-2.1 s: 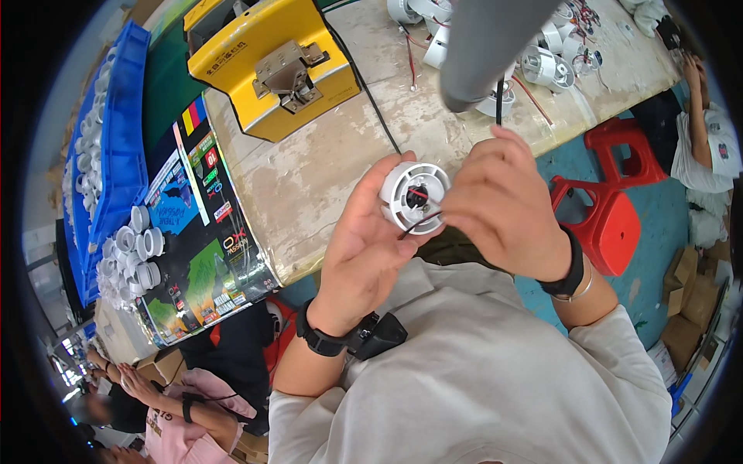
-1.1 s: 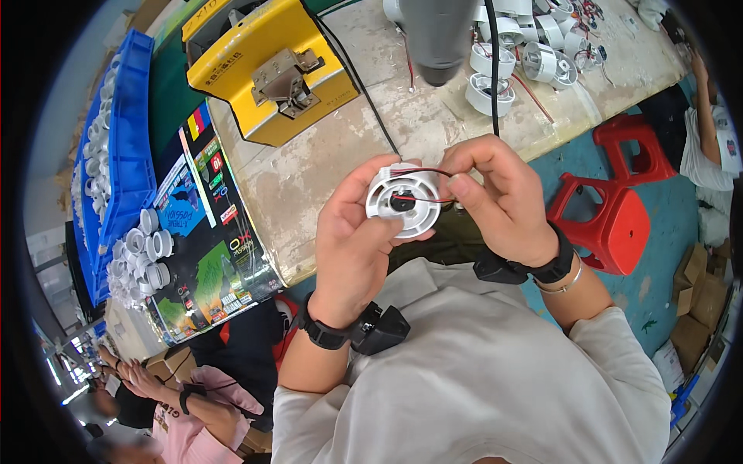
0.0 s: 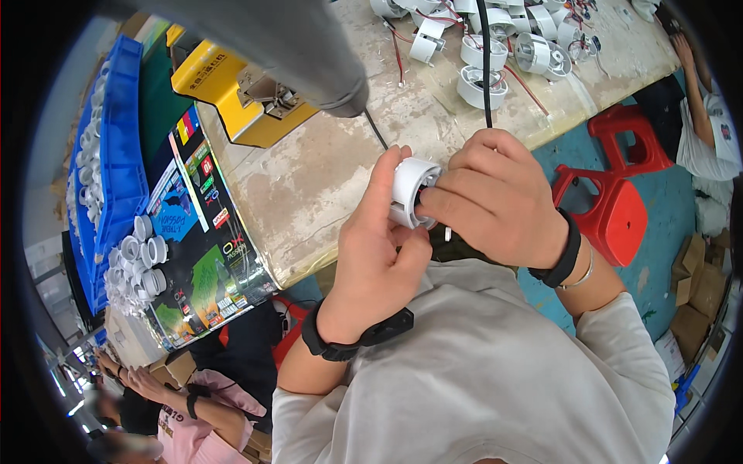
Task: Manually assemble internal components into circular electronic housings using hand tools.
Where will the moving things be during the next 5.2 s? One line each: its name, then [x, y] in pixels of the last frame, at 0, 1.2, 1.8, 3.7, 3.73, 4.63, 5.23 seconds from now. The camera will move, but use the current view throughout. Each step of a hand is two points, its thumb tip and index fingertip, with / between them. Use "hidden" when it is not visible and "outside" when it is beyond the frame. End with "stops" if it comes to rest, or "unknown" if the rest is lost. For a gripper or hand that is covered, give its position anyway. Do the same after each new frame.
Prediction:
white round housing with wired circuit board: [414, 193] [400, 195] [402, 196] [392, 173] [392, 176] [387, 193] [405, 201]
left hand: [410, 232]/[397, 150] [399, 233]/[379, 148] [400, 250]/[373, 143] [364, 198]/[341, 148] [364, 190]/[352, 146] [370, 197]/[365, 143] [401, 225]/[377, 148]
right hand: [444, 212]/[441, 199] [452, 218]/[440, 188] [446, 232]/[438, 210] [417, 201]/[408, 192] [416, 205]/[407, 198] [447, 264]/[440, 249] [449, 249]/[437, 231]

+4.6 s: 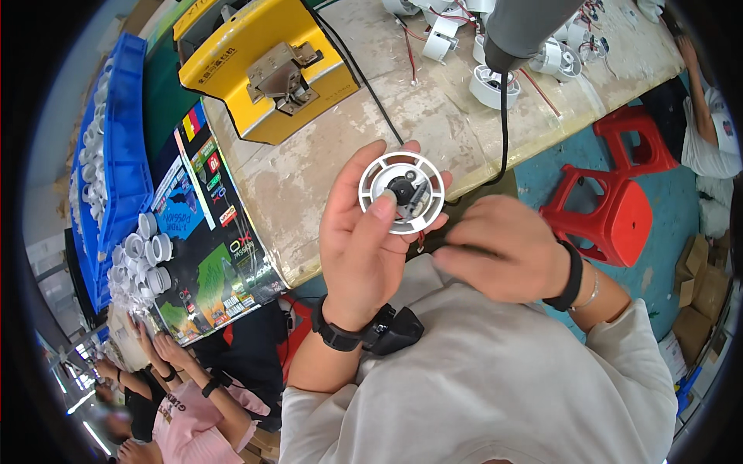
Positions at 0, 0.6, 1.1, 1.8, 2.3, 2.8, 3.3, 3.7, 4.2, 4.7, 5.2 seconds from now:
white round housing with wired circuit board: [402, 193] [421, 201] [426, 206] [432, 218] [448, 237] [432, 227] [433, 219] [431, 219] [421, 213] [399, 214] [357, 218]
gray electric screwdriver: [525, 28] [525, 28] [525, 28] [525, 28] [525, 28] [525, 28] [525, 28] [525, 28] [525, 28] [525, 28] outside
left hand: [386, 197]/[379, 141] [417, 226]/[392, 146] [424, 240]/[413, 152] [424, 268]/[419, 159] [441, 267]/[450, 180] [435, 245]/[438, 173] [428, 254]/[426, 167] [436, 254]/[427, 170] [432, 242]/[417, 165] [404, 222]/[387, 162] [358, 224]/[339, 171]
right hand: [460, 264]/[455, 249] [464, 249]/[454, 232] [477, 220]/[461, 216] [482, 234]/[475, 235] [493, 268]/[487, 262] [477, 254]/[471, 247] [453, 236]/[445, 215] [461, 225]/[443, 213] [452, 235]/[437, 211] [501, 193]/[497, 127] unknown

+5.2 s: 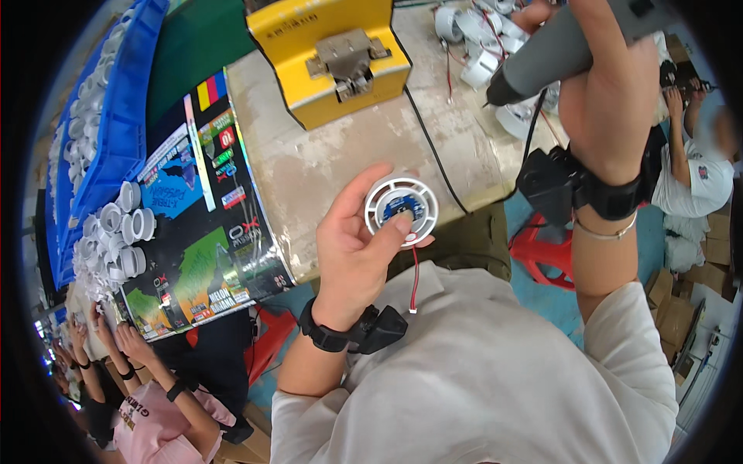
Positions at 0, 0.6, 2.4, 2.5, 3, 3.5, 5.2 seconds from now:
white round housing with wired circuit board: [401, 211] [367, 193] [364, 179] [365, 178] [367, 179] [369, 179] [188, 179]
gray electric screwdriver: [569, 46] outside [503, 68] [512, 68] [511, 78] [517, 91] [398, 70]
left hand: [403, 216]/[386, 164] [370, 197]/[354, 160] [368, 181]/[355, 154] [369, 180]/[356, 153] [371, 180]/[359, 154] [372, 180]/[361, 154] [285, 201]/[262, 164]

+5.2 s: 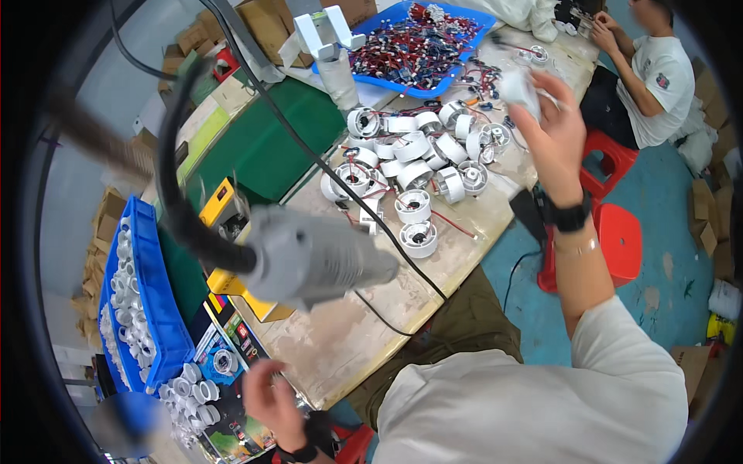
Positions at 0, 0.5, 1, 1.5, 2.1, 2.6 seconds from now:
white round housing with wired circuit board: [519, 93] [395, 353] [381, 370] [371, 372] stops
left hand: [279, 375]/[259, 357] [375, 350]/[395, 320] [351, 364]/[386, 342] [342, 353]/[375, 340] [332, 354]/[379, 337] [333, 371]/[376, 337]
right hand: [496, 111]/[518, 73] [416, 375]/[416, 337] [421, 361]/[419, 328] [397, 374]/[384, 357] [394, 373]/[386, 370] [400, 381]/[385, 373]

